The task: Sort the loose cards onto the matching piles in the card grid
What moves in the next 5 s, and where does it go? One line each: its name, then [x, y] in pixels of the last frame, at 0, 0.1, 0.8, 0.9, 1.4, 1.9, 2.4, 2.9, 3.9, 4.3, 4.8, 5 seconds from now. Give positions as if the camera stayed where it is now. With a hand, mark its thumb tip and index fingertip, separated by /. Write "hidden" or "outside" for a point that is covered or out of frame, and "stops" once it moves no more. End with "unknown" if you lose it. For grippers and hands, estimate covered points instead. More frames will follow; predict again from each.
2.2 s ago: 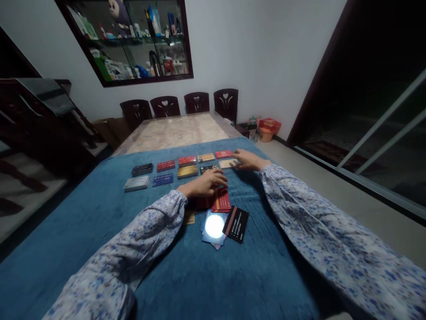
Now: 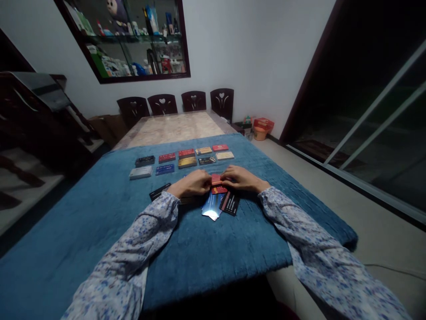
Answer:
red card with gold stripe: [217, 180] [216, 179] [214, 175] [215, 175] [216, 174] [214, 174] [212, 174] [193, 167] [167, 158] stops
left hand: [207, 186]/[208, 190] [205, 184]/[208, 188] [203, 176]/[209, 176] [203, 176]/[211, 172] [205, 177]/[212, 170] [204, 179]/[212, 170] [204, 181]/[208, 171] [186, 176]/[190, 165] [162, 165]/[166, 161] [161, 165]/[164, 163] stops
right hand: [221, 183]/[220, 185] [220, 181]/[220, 182] [224, 174]/[218, 169] [225, 175]/[218, 169] [223, 176]/[216, 169] [221, 180]/[214, 168] [219, 179]/[214, 167] [202, 173]/[198, 164] [176, 162]/[176, 159] [174, 161]/[174, 159] [177, 163]/[174, 161] [178, 163]/[174, 161]

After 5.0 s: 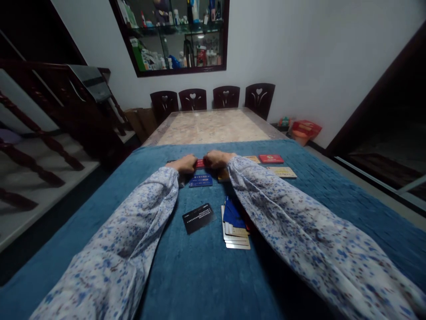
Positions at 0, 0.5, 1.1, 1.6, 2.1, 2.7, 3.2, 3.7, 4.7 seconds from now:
black card with white text: [198, 218] [198, 218] [198, 218] [198, 218] [195, 222] [195, 226] [196, 230] [192, 222] [190, 213]
left hand: [191, 171]/[196, 169] [192, 170]/[196, 165] [191, 179]/[196, 170] [188, 198]/[194, 190] [187, 209]/[194, 201] [194, 228]/[196, 219] [192, 228]/[194, 229] [183, 215]/[193, 213] [183, 212]/[192, 196]
right hand: [211, 168]/[206, 165] [212, 167]/[205, 163] [209, 166]/[206, 164] [208, 179]/[206, 180] [205, 206]/[201, 204] [209, 222]/[200, 213] [211, 217]/[200, 213] [210, 206]/[199, 207] [209, 208]/[196, 193]

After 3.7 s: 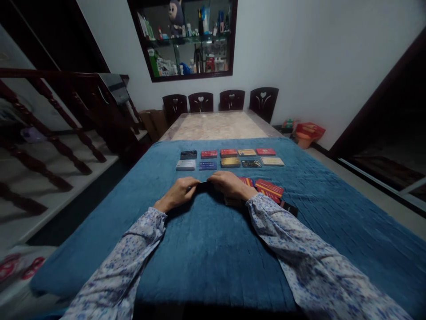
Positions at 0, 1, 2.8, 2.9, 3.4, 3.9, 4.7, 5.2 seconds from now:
black card with white text: [203, 184] [202, 181] [187, 155] [186, 155] [186, 151] stops
left hand: [195, 187]/[202, 187] [194, 188]/[202, 175] [181, 164]/[186, 158] [180, 162]/[186, 157] [181, 159]/[185, 156] [181, 160]/[185, 158] [182, 161]/[187, 154] [182, 156]/[188, 151]
right hand: [214, 183]/[206, 184] [214, 186]/[204, 174] [195, 162]/[193, 158] [195, 160]/[193, 156] [194, 158]/[193, 155] [196, 159]/[192, 157] [196, 158]/[192, 156] [197, 152]/[194, 149]

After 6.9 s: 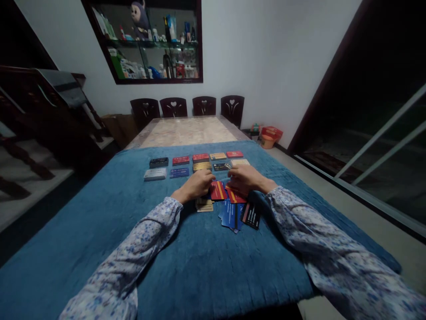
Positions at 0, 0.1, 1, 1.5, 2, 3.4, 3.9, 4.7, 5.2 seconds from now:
red card with gold stripe: [236, 192] [236, 192] [236, 194] [237, 192] [237, 187] [235, 181] [233, 181] [212, 173] [193, 166]
left hand: [210, 182]/[215, 184] [212, 184]/[218, 184] [226, 195]/[237, 194] [228, 193]/[234, 197] unknown
right hand: [230, 182]/[229, 179] [232, 183]/[231, 180] [242, 196]/[238, 191] [247, 196]/[238, 192] [246, 189]/[240, 190] [243, 187]/[233, 173] [240, 187]/[232, 176] [220, 179]/[219, 175] [200, 170]/[200, 168]

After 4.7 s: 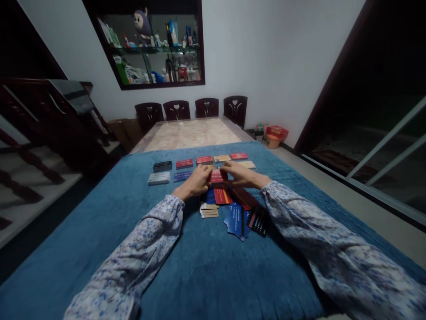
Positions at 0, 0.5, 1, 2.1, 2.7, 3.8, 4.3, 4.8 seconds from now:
red card with gold stripe: [216, 176] [196, 169] [186, 164] [184, 164] [183, 164] hidden [185, 162] [185, 162]
left hand: [207, 184]/[215, 175] [188, 177]/[195, 170] [179, 171]/[183, 167] [176, 171]/[181, 169] [177, 171]/[182, 167] [189, 167]/[193, 168] [208, 177]/[215, 176] [228, 197]/[242, 195]
right hand: [225, 182]/[223, 178] [204, 174]/[204, 171] [195, 167]/[193, 165] [194, 167]/[188, 166] [193, 167]/[188, 165] [205, 159]/[204, 162] [226, 168]/[226, 171] [242, 177]/[242, 180]

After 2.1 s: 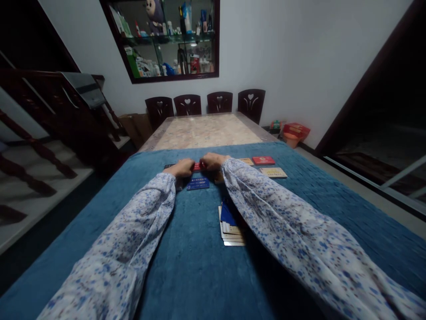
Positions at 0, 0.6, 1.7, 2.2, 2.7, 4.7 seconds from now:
left hand: [188, 173]/[193, 170] [188, 174]/[194, 168] [204, 171]/[208, 172] [227, 185]/[235, 183] [253, 213]/[272, 212] [260, 211]/[265, 214]
right hand: [208, 170]/[201, 168] [207, 169]/[201, 167] [224, 162]/[221, 165] [250, 174]/[249, 177] [270, 187]/[268, 191] [278, 219]/[275, 217]

